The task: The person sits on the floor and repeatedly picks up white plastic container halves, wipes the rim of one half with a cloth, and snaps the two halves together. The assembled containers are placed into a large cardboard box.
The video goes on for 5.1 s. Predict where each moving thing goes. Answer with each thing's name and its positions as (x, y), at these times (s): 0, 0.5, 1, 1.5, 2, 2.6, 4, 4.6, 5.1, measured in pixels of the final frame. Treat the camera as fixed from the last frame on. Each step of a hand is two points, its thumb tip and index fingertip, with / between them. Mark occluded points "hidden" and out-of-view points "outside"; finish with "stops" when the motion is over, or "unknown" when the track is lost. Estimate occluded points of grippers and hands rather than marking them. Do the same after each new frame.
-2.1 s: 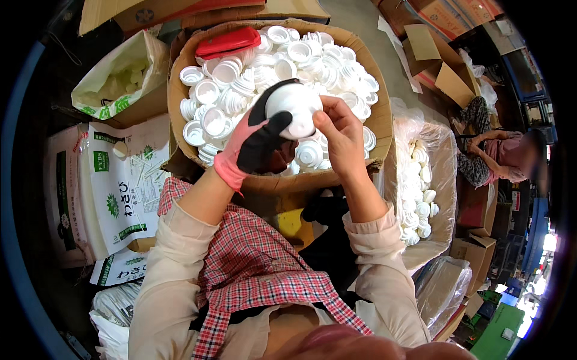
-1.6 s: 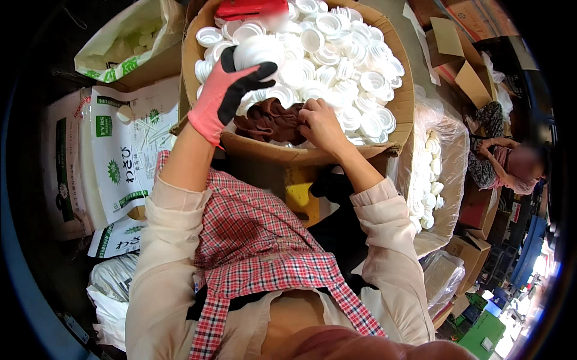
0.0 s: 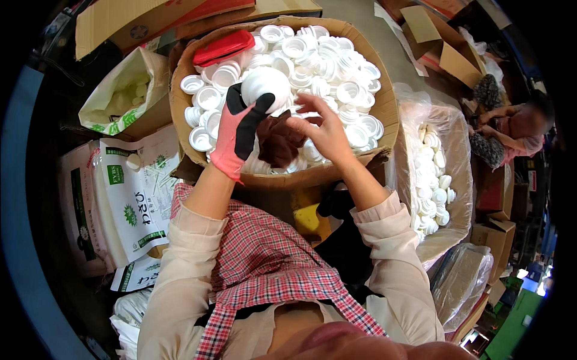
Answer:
assembled white plastic container: (266, 89) (340, 96) (444, 209) (434, 194) hidden hidden hidden hidden hidden
left hand: (266, 96)/(260, 85) (257, 100)/(264, 86) (290, 108)/(293, 107) (279, 110)/(279, 108) (266, 112)/(263, 95) (273, 110)/(270, 97) (283, 124)/(281, 110) (276, 121)/(275, 106) (150, 104)/(145, 95)
right hand: (286, 123)/(295, 99) (332, 108)/(346, 85) (447, 204)/(447, 204) (433, 184)/(435, 195) (440, 176)/(440, 178) (293, 172)/(292, 163) (334, 90)/(344, 74) (342, 101)/(349, 85) (319, 157)/(318, 140)

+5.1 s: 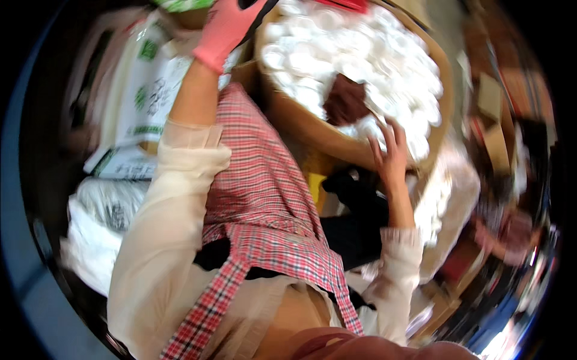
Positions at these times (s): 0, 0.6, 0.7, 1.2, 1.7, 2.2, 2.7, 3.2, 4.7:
brown cloth: (346, 100) (346, 100) (346, 100) (346, 100) (346, 100) (346, 100) (371, 90) (391, 94) (364, 94)
cream plastic container half: hidden hidden hidden (175, 66) (208, 52) (282, 35) (363, 76) (388, 72) (366, 71)
cream plastic container half: (170, 51) (170, 51) (170, 51) (170, 51) (218, 37) (321, 31) (344, 53) (344, 53) hidden
left hand: outside (218, 99)/(211, 83) (228, 101)/(221, 83) (175, 62)/(176, 62) (175, 59)/(172, 56) (270, 39)/(284, 23) (365, 82)/(379, 69) (392, 63)/(400, 71) (364, 42)/(381, 67)
right hand: (371, 137)/(379, 123) (344, 146)/(352, 126) (346, 149)/(355, 130) (346, 158)/(355, 140) (330, 150)/(341, 132) (342, 115)/(356, 95) (373, 92)/(381, 84) (393, 87)/(404, 81) (359, 103)/(366, 91)

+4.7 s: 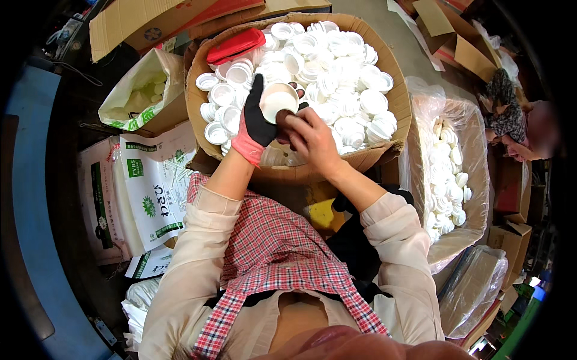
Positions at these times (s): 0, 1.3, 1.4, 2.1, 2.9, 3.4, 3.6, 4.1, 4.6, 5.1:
brown cloth: (287, 124) (308, 141) stops
cream plastic container half: (279, 102) (277, 104) (283, 108) (275, 100) (278, 104) (296, 105) (298, 106) (298, 107) (297, 107) (306, 109)
white ribbed container half: hidden (347, 105) (336, 108) (348, 117) (319, 142) (302, 152) (329, 119) (308, 111) stops
left hand: (257, 80)/(291, 87) (238, 76)/(292, 73) (245, 78)/(298, 77) (242, 75)/(289, 71) (246, 77)/(289, 77) (303, 109)/(308, 85) (307, 112)/(312, 88) (316, 133)/(306, 91) (312, 130)/(307, 87) (303, 123)/(304, 105)
right hand: (292, 133)/(288, 120) (361, 102)/(362, 85) (348, 103)/(349, 88) (363, 137)/(348, 89) (331, 161)/(317, 122) (316, 169)/(301, 128) (323, 147)/(331, 100) (308, 135)/(318, 95) (306, 137)/(313, 96) (311, 135)/(318, 90)

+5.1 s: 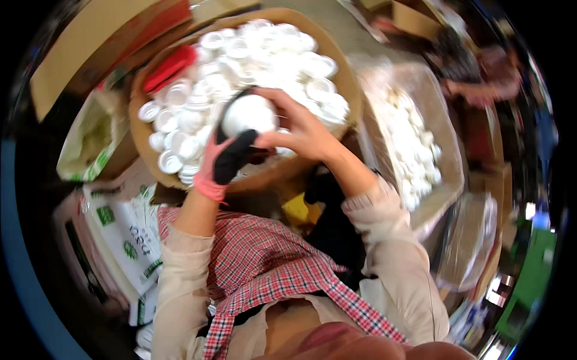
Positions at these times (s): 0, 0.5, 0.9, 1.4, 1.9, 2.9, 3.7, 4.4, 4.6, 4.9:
brown cloth: (260, 153) (260, 153) (260, 153) (260, 153) (246, 144) (259, 150) stops
cream plastic container half: (247, 117) (406, 132) (412, 186) hidden hidden hidden hidden hidden hidden hidden
white ribbed container half: (251, 118) (407, 132) (412, 184) hidden hidden hidden hidden hidden hidden hidden
cream plastic container half: hidden hidden hidden hidden hidden (216, 125) (229, 112) (229, 117) stops
white ribbed container half: hidden hidden hidden hidden hidden (259, 104) (254, 145) (266, 108) (248, 119) (242, 119)
left hand: (248, 132)/(246, 113) (239, 108)/(243, 79) (216, 106)/(230, 86) (204, 106)/(216, 86) (202, 118)/(201, 110) (189, 106)/(230, 91) (196, 109)/(215, 87) (194, 107)/(227, 81) (218, 112)/(234, 89) (255, 134)/(226, 90)
right hand: (258, 144)/(255, 95) (404, 139)/(415, 124) (409, 181)/(417, 180) (401, 138)/(406, 128) (236, 135)/(228, 133) (272, 119)/(265, 88) (274, 153)/(245, 138) (265, 139)/(267, 83) (253, 141)/(253, 97) (248, 143)/(246, 101)

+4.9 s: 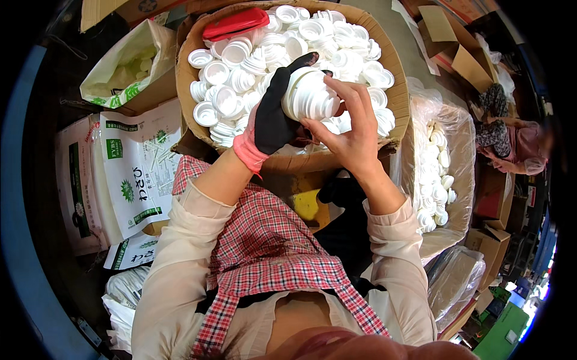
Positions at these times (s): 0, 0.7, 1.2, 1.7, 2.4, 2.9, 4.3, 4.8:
cream plastic container half: (300, 92) (313, 93) (315, 84) (309, 103) (312, 97) (448, 174) hidden hidden
white ribbed container half: (315, 96) (317, 93) (319, 83) (320, 105) (315, 95) (449, 174) hidden hidden
left hand: (320, 116)/(309, 63) (321, 106)/(324, 65) (330, 105)/(325, 65) (326, 123)/(327, 80) (333, 123)/(320, 67) (287, 82)/(305, 72) (270, 65)/(288, 57) (298, 97)/(306, 91)
right hand: (310, 121)/(327, 81) (325, 106)/(328, 78) (320, 99)/(347, 67) (313, 127)/(331, 83) (324, 129)/(354, 68) (450, 178)/(451, 174) (444, 187)/(443, 185) (306, 151)/(303, 138)

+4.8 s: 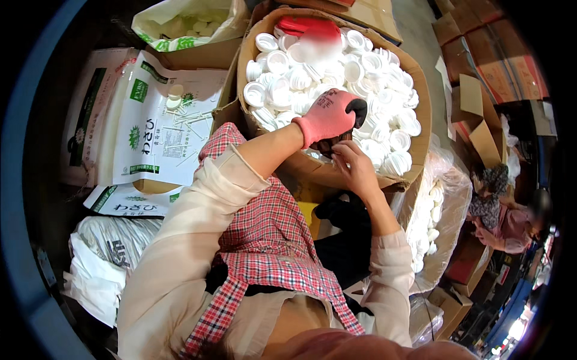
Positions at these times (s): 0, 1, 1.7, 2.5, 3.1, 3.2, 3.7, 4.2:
brown cloth: (332, 144) (332, 144) (332, 144) (332, 144) (332, 144) (331, 133) (345, 121) (342, 137)
cream plastic container half: (173, 103) hidden (172, 107) (259, 74) (324, 80) (318, 74) (328, 94) (345, 109)
cream plastic container half: (176, 91) (176, 91) (176, 91) (273, 64) (337, 138) (337, 138) (337, 138) hidden
left hand: (353, 113)/(359, 111) (319, 68)/(324, 59) (186, 108)/(175, 95) (250, 88)/(252, 69) (326, 65)/(342, 65) (319, 52)/(335, 59) (316, 58)/(350, 79) (351, 134)/(357, 125)
right hand: (335, 161)/(336, 150) (362, 127)/(369, 117) (303, 170)/(310, 149) (309, 147)/(312, 135) (347, 111)/(349, 100) (339, 137)/(346, 123) (364, 121)/(365, 115) (351, 134)/(356, 121)

